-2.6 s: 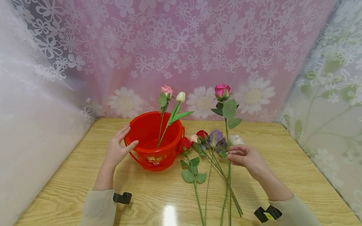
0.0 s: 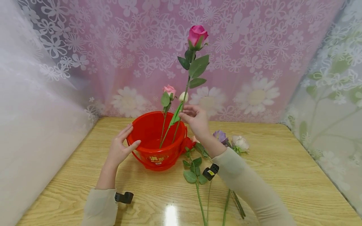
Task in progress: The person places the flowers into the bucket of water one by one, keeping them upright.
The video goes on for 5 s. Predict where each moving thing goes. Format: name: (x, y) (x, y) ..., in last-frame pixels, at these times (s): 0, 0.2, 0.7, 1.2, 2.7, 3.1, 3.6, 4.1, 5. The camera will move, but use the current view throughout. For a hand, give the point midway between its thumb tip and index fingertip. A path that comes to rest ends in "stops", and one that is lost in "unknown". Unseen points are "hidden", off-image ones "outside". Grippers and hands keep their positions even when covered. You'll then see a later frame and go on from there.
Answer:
magenta rose with leaves: (187, 87) (182, 90) (175, 95) (171, 100) (176, 106) stops
right hand: (184, 111) (181, 113) (175, 117) (173, 121) (177, 119) (183, 121) (196, 130) (217, 139) (230, 158)

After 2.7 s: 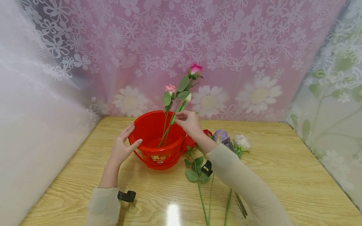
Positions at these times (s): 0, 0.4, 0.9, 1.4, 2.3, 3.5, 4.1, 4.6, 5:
dark red rose with bare stem: (213, 143) (213, 143) (213, 143) (213, 143) (213, 143) (213, 143) (225, 163) (226, 158) (226, 152)
right hand: (179, 118) (184, 121) (197, 129) (218, 138) (232, 157) (229, 166) (229, 167) (231, 163) (230, 158)

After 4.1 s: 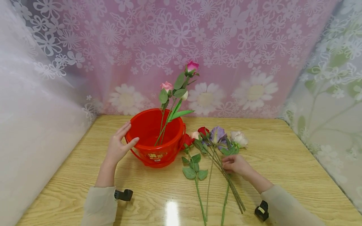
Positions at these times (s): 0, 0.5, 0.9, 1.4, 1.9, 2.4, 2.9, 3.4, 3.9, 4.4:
dark red rose with bare stem: (221, 161) (222, 156) (222, 151) (221, 139) (217, 128) (209, 115) (203, 102) (196, 94) (187, 92) (175, 100)
right hand: (226, 164) (228, 160) (227, 155) (227, 148) (221, 140) (211, 127) (203, 112) (195, 104) (186, 103) (175, 112)

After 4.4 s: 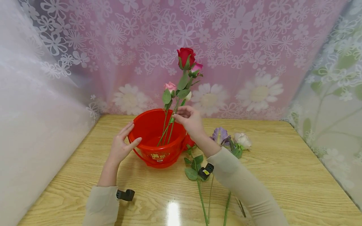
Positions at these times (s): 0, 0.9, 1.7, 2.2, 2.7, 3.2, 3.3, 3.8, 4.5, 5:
dark red rose with bare stem: (178, 100) (166, 105) (160, 111) (152, 117) stops
right hand: (178, 113) (169, 122) (166, 128) (165, 127) (171, 126) (180, 128) (182, 128) (195, 131) (213, 142) (222, 152)

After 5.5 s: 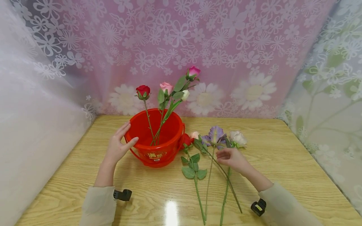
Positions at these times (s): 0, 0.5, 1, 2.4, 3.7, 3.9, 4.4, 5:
peach rose with leaves: (216, 162) (216, 162) (216, 162) (217, 162) (221, 148) (221, 144) (220, 137) (219, 127)
right hand: (220, 157) (222, 161) (221, 163) (221, 164) (225, 152) (226, 150) (225, 147) (223, 140)

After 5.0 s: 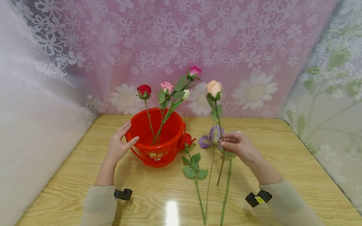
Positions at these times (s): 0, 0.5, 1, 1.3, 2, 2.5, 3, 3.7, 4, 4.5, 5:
peach rose with leaves: (220, 127) (220, 117) (220, 106) (221, 102) (217, 94) (202, 95) (185, 101) (173, 107) (168, 111) (166, 113) (164, 118)
right hand: (224, 140) (223, 131) (222, 120) (220, 116) (214, 103) (199, 105) (184, 113) (176, 121) (173, 123) (171, 125) (170, 126)

